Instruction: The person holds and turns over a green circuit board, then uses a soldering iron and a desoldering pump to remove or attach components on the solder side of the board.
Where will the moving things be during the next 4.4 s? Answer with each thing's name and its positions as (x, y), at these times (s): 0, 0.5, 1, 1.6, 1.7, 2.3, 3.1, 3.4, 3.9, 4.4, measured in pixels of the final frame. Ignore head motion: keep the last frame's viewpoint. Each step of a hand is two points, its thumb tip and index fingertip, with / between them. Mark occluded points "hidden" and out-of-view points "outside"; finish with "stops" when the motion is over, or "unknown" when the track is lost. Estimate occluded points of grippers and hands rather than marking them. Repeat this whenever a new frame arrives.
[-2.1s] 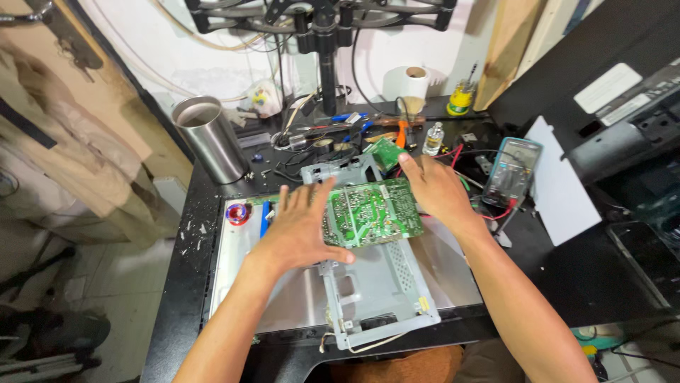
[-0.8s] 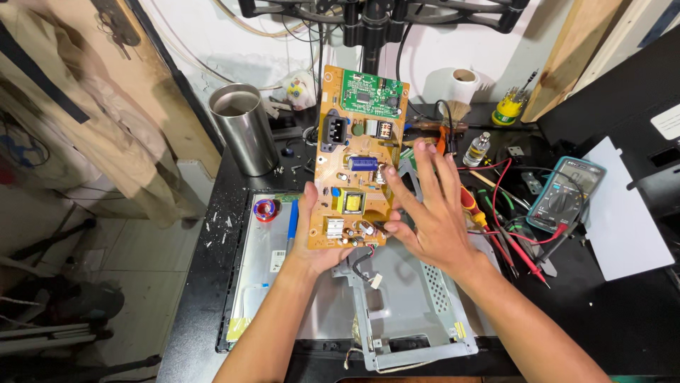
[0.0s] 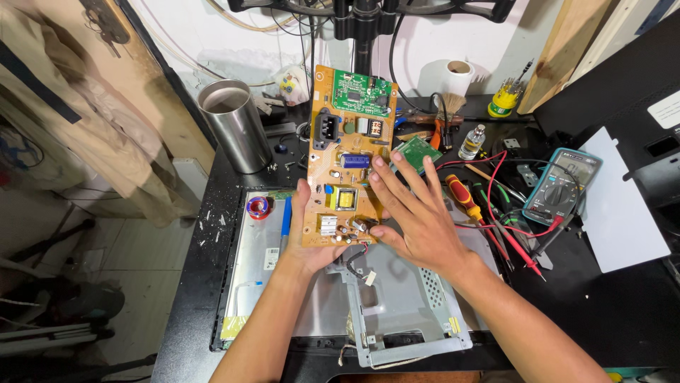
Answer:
green and orange circuit board: (348, 157) (348, 160) (352, 163) (348, 168) (349, 168) (361, 172) stops
small clear spray bottle: (472, 143) (472, 143) (478, 133) (437, 189) (432, 190) (416, 192) (425, 194) (425, 198) (431, 199) (433, 200)
left hand: (297, 180)/(360, 175) (294, 178)/(373, 177) (298, 179)/(378, 174) (297, 179)/(377, 182) (298, 176)/(378, 182) (312, 178)/(382, 184) (302, 176)/(383, 186) stops
right hand: (369, 233)/(372, 174) (461, 146)/(492, 120) (473, 130)/(500, 108) (454, 157)/(428, 154) (451, 165)/(427, 158) (403, 195)/(409, 175) (408, 197)/(419, 178) (408, 200)/(418, 182) (415, 200)/(432, 179) (420, 200)/(435, 179)

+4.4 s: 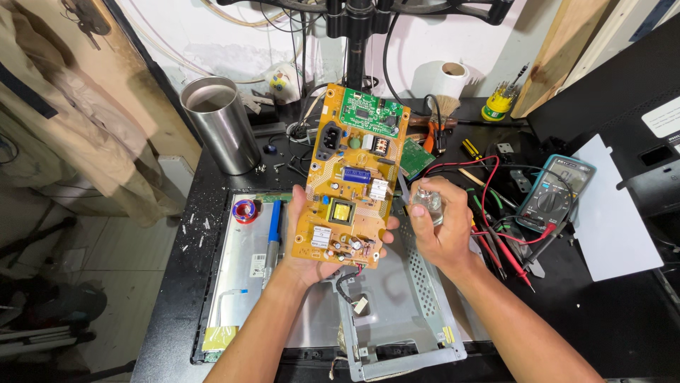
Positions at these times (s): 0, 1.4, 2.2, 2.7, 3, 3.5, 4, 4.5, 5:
green and orange circuit board: (351, 177) (357, 173) (352, 177) (350, 174) (346, 174) (347, 174) (343, 174) (345, 171) (333, 163)
small clear spray bottle: (427, 204) (413, 207) (409, 210) (416, 221) (403, 229) (401, 237) (396, 232) (397, 237) (494, 151)
left hand: (290, 182)/(376, 187) (292, 190)/(379, 192) (291, 188)/(377, 193) (295, 191)/(365, 189) (294, 190)/(354, 189) (293, 187)/(361, 190) (292, 186)/(354, 188) (293, 189)/(352, 186) (275, 193)/(357, 175)
right hand: (414, 204)/(429, 183) (422, 192)/(406, 205) (418, 195)/(403, 209) (387, 221)/(398, 184) (378, 236)/(380, 183) (379, 242)/(379, 195) (376, 236)/(376, 185) (376, 243)/(374, 193) (477, 149)/(488, 142)

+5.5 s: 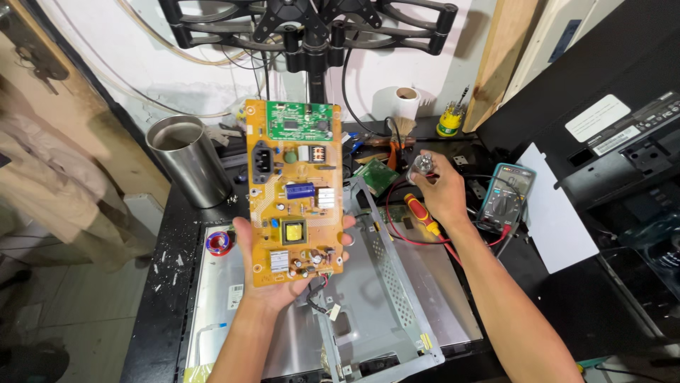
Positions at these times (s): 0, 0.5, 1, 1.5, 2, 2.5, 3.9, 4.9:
green and orange circuit board: (295, 191) (303, 199) (315, 194) (326, 199) (328, 198) (332, 202) (314, 199) (428, 138)
left hand: (226, 222)/(325, 198) (233, 222)/(334, 204) (240, 234)/(337, 205) (264, 229)/(340, 217) (280, 237)/(338, 217) (310, 254)/(333, 208) (249, 217)/(341, 205) (374, 154)/(375, 147)
right hand: (412, 175)/(421, 152) (416, 163)/(427, 144) (408, 157)/(412, 143) (357, 229)/(370, 199) (358, 226)/(372, 189) (356, 217)/(360, 190) (361, 220)/(358, 190) (513, 79)/(432, 86)

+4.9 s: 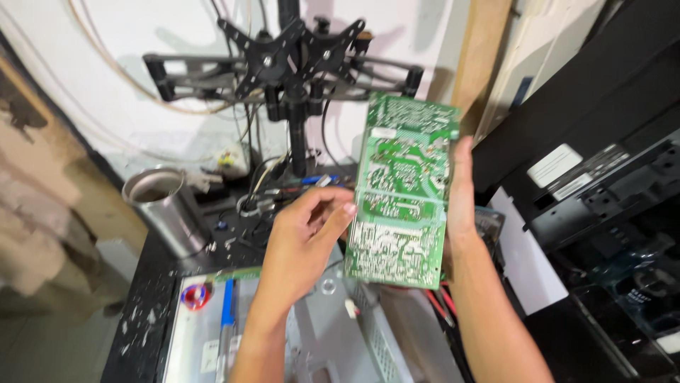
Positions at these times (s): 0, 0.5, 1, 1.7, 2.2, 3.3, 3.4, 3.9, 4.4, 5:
green and orange circuit board: (402, 191) (403, 198) (424, 189) (437, 187) (436, 192) (433, 201) (432, 201) (431, 184) stops
left hand: (352, 208)/(353, 201) (355, 210)/(356, 206) (364, 213)/(363, 197) (374, 225)/(375, 206) (374, 232)/(376, 210) (382, 242)/(385, 220) (379, 241)/(383, 219) (364, 224)/(368, 204) (358, 218)/(362, 198) (359, 219)/(361, 198)
right hand: (471, 140)/(403, 143) (460, 137)/(412, 141) (503, 143)/(451, 131) (519, 145)/(471, 128) (510, 142)/(466, 129) (502, 143)/(458, 134) (503, 145)/(459, 135) (512, 144)/(469, 130) (516, 146)/(473, 129) (517, 148)/(475, 129)

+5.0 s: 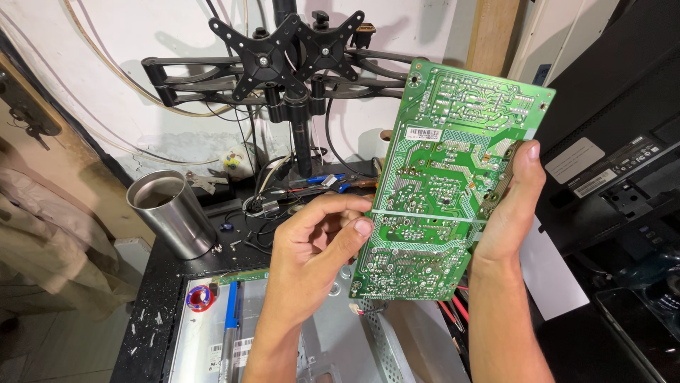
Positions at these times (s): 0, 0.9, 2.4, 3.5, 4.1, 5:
green and orange circuit board: (442, 186) (443, 184) (442, 186) (438, 184) (437, 185) (422, 211)
left hand: (364, 227)/(367, 203) (367, 224)/(365, 200) (374, 220)/(361, 203) (383, 217)/(350, 185) (366, 215)/(350, 186) (425, 310)/(343, 192)
right hand: (541, 146)/(491, 125) (541, 147)/(492, 123) (538, 149)/(492, 123) (524, 172)/(477, 149) (520, 159)/(480, 132) (508, 179)/(467, 144)

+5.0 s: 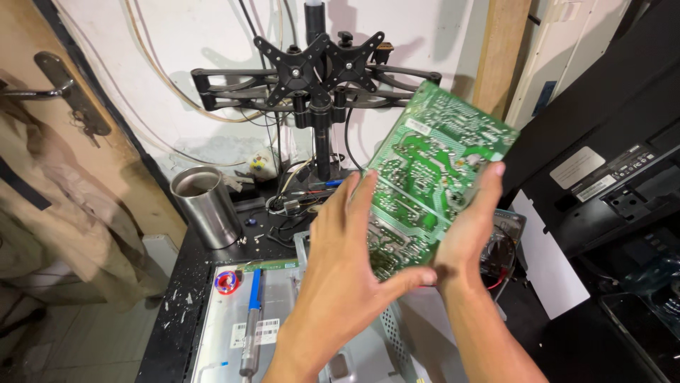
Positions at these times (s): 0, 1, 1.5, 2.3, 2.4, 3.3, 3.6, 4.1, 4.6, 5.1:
green and orange circuit board: (427, 186) (353, 291) (377, 297) stops
white-handled soldering iron: hidden hidden hidden (287, 247) (285, 252) (412, 213) (496, 188) (433, 219) (411, 232) (402, 237)
red and blue solder wire spool: (226, 282) (226, 282) (226, 282) (226, 282) (226, 282) (226, 282) (226, 282) (265, 264) (278, 265) (295, 277)
left hand: (428, 277)/(362, 174) (333, 339)/(345, 253) (355, 281)/(350, 236) (273, 340)/(271, 330) (270, 347)/(267, 336) (362, 213)/(364, 202) (308, 243)/(313, 234) (269, 268)/(268, 253) (291, 260)/(292, 256) (312, 275)/(313, 268)
right hand: (503, 171)/(469, 144) (396, 252)/(405, 256) (399, 235)/(403, 232) (287, 254)/(292, 245) (284, 255)/(287, 252) (546, 205)/(545, 201) (497, 196)/(506, 187) (447, 218)/(446, 212) (413, 230)/(419, 210) (402, 233)/(421, 208)

